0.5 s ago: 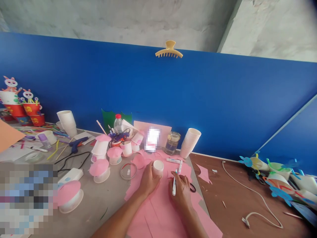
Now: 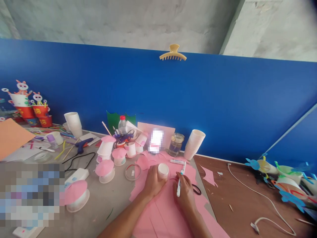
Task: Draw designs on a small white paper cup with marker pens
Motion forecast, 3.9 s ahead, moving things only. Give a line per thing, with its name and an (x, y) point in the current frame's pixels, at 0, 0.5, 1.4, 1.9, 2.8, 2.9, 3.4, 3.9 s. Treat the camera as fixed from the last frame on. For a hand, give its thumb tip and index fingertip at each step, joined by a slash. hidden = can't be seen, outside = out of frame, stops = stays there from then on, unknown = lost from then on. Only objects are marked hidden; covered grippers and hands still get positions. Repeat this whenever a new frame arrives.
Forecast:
small white paper cup: (162, 173) (163, 172) (173, 173) stops
white marker pen with teal band: (179, 185) (180, 186) (182, 183) (180, 186) (172, 199) (175, 198) (183, 192) (182, 191)
pink paper circle: (144, 162) (144, 162) (150, 164) (146, 166) (163, 192) (164, 192) (171, 177) (161, 173)
left hand: (164, 179)/(163, 167) (163, 173)/(159, 162) (145, 162)/(144, 160) (147, 161)/(146, 160) (167, 178)/(166, 170) (166, 177)/(167, 170) (170, 187)/(175, 175) (163, 170)/(161, 175)
right hand: (176, 182)/(175, 173) (176, 181)/(175, 172) (178, 179)/(179, 171) (177, 181)/(177, 172) (171, 193)/(167, 183) (172, 191)/(169, 181) (178, 183)/(180, 174) (176, 184)/(177, 176)

